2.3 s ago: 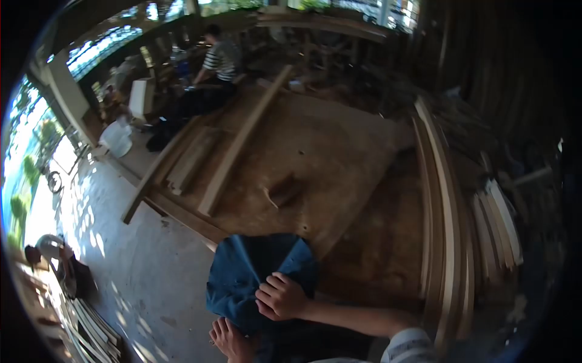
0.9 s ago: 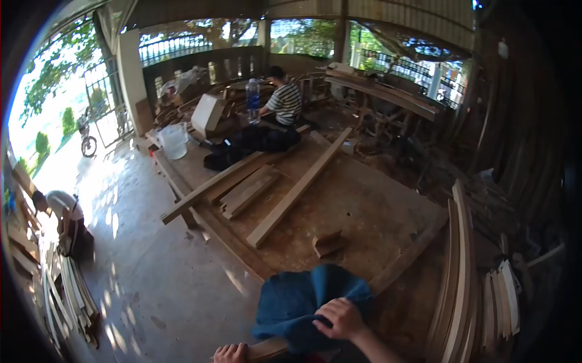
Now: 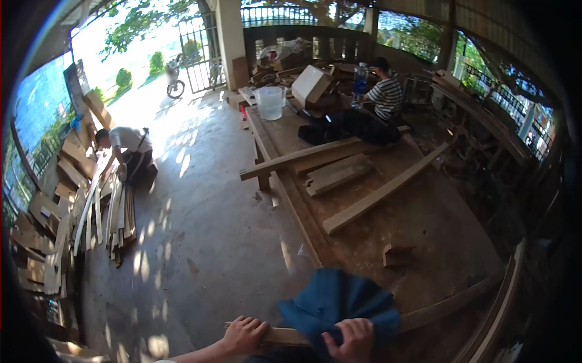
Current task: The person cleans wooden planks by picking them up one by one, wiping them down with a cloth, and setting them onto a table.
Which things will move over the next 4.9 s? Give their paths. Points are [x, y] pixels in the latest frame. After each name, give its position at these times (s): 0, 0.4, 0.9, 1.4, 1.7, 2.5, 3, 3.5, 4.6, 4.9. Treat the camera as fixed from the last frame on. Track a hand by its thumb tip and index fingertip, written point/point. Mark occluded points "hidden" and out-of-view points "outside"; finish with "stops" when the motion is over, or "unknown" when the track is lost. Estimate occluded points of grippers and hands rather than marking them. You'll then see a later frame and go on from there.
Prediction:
blue cloth: [338, 309] [442, 285] [364, 302] [366, 303] [382, 308] [401, 317] [418, 300] [433, 295] [427, 303] [426, 295]
dark brown wooden plank: [391, 325] [384, 327] [370, 328] [369, 328] [366, 327] [375, 326] [373, 317] [367, 311] [399, 311] [386, 318]
left hand: [272, 344]/[264, 330] [269, 338]/[262, 323] [272, 338]/[264, 321] [273, 336]/[265, 319] [272, 336]/[264, 318] [273, 334]/[265, 318] [266, 329]/[266, 313] [266, 316]/[268, 313] [262, 314]/[261, 300] [272, 344]/[270, 329]
right hand: [327, 334]/[340, 328] [455, 288]/[458, 290] [374, 324]/[386, 315] [369, 326]/[382, 312] [403, 327]/[409, 324] [383, 348]/[390, 321] [387, 326]/[410, 301] [429, 291]/[430, 291] [422, 290]/[430, 294] [409, 283]/[419, 292]

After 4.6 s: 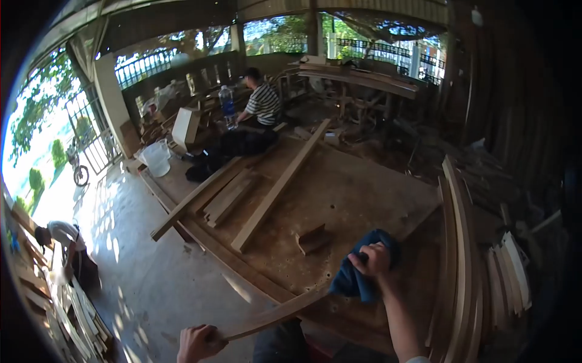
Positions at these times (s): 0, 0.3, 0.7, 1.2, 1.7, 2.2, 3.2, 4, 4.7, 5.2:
blue cloth: [364, 265] [359, 259] [322, 309] [381, 235] [299, 339] outside outside outside outside [262, 342]
dark brown wooden plank: [336, 286] [334, 297] [358, 283] [340, 278] [336, 265] [420, 290] [440, 292] [425, 262] stops
pale wooden plank: [280, 183] [280, 183] [280, 183] [280, 183] [280, 183] [280, 183] [280, 183] [283, 193] [316, 255] [307, 298]
left hand: [224, 344]/[216, 333] outside/[239, 354] [263, 360]/[252, 348] outside/[231, 360] [221, 335]/[226, 335] [336, 360]/[330, 354] [438, 304]/[436, 280] [250, 250]/[245, 264] [280, 336]/[267, 327] outside
right hand: [349, 257]/[362, 256] [333, 258]/[352, 259] [289, 318]/[308, 313] [366, 228]/[376, 229] [270, 362]/[283, 352] outside outside [367, 352]/[362, 343] outside outside/[271, 352]

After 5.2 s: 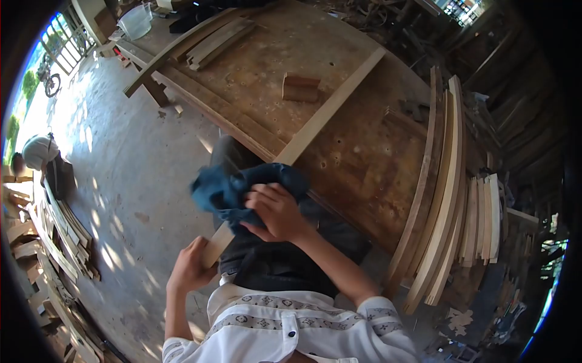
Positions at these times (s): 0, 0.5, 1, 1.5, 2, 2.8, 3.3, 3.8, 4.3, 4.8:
blue cloth: [244, 192] [262, 159] [331, 119] [274, 157] [323, 119] [265, 163] [262, 166] [335, 107] [329, 108] [273, 149]
pale wooden plank: [296, 148] [286, 170] [284, 184] [298, 158] [299, 179] [299, 162] [306, 157] [299, 171] [291, 177] [290, 162]
left hand: [215, 264]/[209, 248] [169, 278]/[166, 262] [154, 276]/[147, 268] [205, 276]/[207, 258] [180, 293]/[178, 277] [194, 293]/[202, 290] [215, 252]/[204, 235] [175, 291]/[180, 285] [193, 274]/[182, 262] [204, 294]/[209, 288]
right hand: [248, 225]/[253, 207] [279, 152]/[290, 141] [348, 111]/[354, 115] [270, 159]/[286, 160] [338, 117]/[348, 119] [260, 172]/[274, 172] [264, 167]/[278, 169] [352, 101]/[358, 109] [346, 100]/[351, 108] [267, 154]/[281, 158]

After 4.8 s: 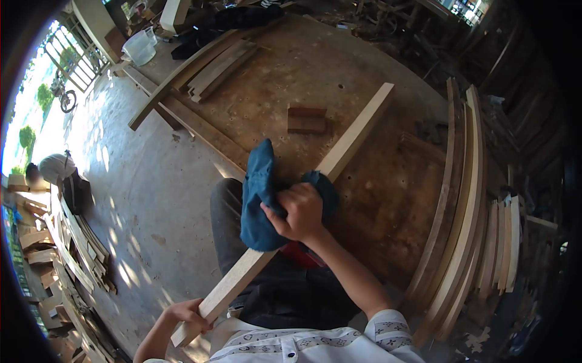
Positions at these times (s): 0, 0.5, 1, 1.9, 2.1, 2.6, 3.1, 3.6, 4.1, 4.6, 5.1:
blue cloth: [273, 198] [289, 186] [346, 153] [248, 254] [272, 226] [350, 127] [282, 211] [270, 203] [225, 237] [290, 152] [257, 187]
pale wooden plank: [296, 204] [297, 215] [309, 225] [325, 183] [321, 184] [321, 211] [334, 199] [324, 197] [315, 192] [287, 201] [284, 212]
left hand: [210, 328]/[216, 321] [209, 316]/[189, 299] [192, 332]/[200, 331] [240, 308]/[231, 294] [228, 311]/[226, 300] [200, 334]/[196, 329] [247, 307]/[232, 304] [267, 275]/[250, 266] [249, 271]/[248, 275] [205, 288]/[210, 290] [179, 278]/[187, 286]
right hand: [266, 205]/[282, 207] [295, 186]/[305, 192] [358, 147]/[364, 156] [249, 262]/[262, 254] [270, 224]/[287, 216] [374, 122]/[381, 129] [282, 245]/[291, 235] [281, 221]/[298, 218] [229, 253]/[249, 251] [313, 144]/[323, 144] [272, 203]/[283, 196]

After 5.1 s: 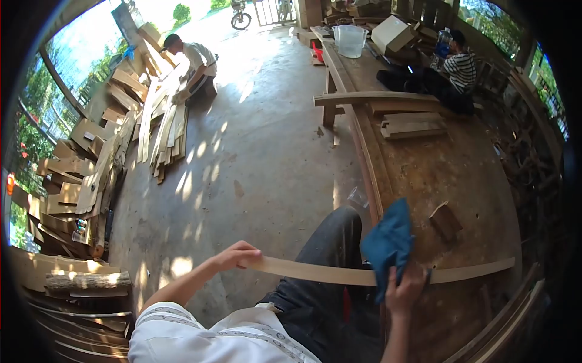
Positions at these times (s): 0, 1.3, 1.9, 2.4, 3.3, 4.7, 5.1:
blue cloth: [391, 247] [396, 242] [383, 265] [394, 289] [406, 313] [409, 325] [433, 344]
pale wooden plank: [387, 277] [404, 274] [461, 305] [479, 331] [483, 348] [501, 327] [501, 327]
left hand: [260, 249]/[257, 258] [262, 232]/[262, 247] [316, 251]/[320, 253] [350, 296]/[333, 303] [363, 339]/[351, 333] [381, 313]/[384, 308] [362, 236]/[357, 230]
right hand: [393, 268]/[400, 268] [395, 255]/[398, 262] [377, 273]/[380, 282] [393, 298]/[396, 305] [408, 323]/[411, 327] [419, 349]/[423, 341] outside/[438, 362]

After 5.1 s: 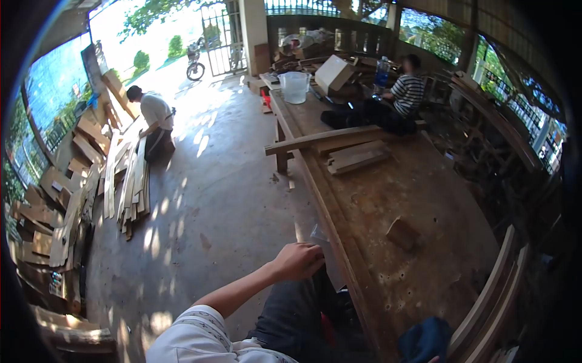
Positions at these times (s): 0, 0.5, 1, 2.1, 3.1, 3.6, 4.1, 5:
blue cloth: [425, 340] [405, 323] [405, 325] [408, 325] [427, 233] [439, 276] [378, 274] [412, 264]
tan wooden plank: [323, 137] [323, 137] [327, 135] [358, 212] [373, 236] [395, 267] [404, 286] [391, 293]
small brown wooden block: [403, 234] [403, 234] [403, 234] [403, 234] [419, 223] [423, 268] [448, 262] hidden
left hand: [322, 263]/[317, 259] [283, 164]/[282, 142] [282, 158]/[280, 141] [278, 304]/[279, 302] [255, 303]/[255, 292] [270, 317]/[267, 307] [306, 304]/[302, 307] [311, 300]/[300, 305]
right hand: [440, 356]/[438, 354] [406, 340]/[401, 341] [400, 344]/[403, 342] [403, 341]/[402, 344] [416, 230]/[432, 221] [430, 274]/[443, 268] [356, 309]/[365, 298] [426, 275]/[430, 268]

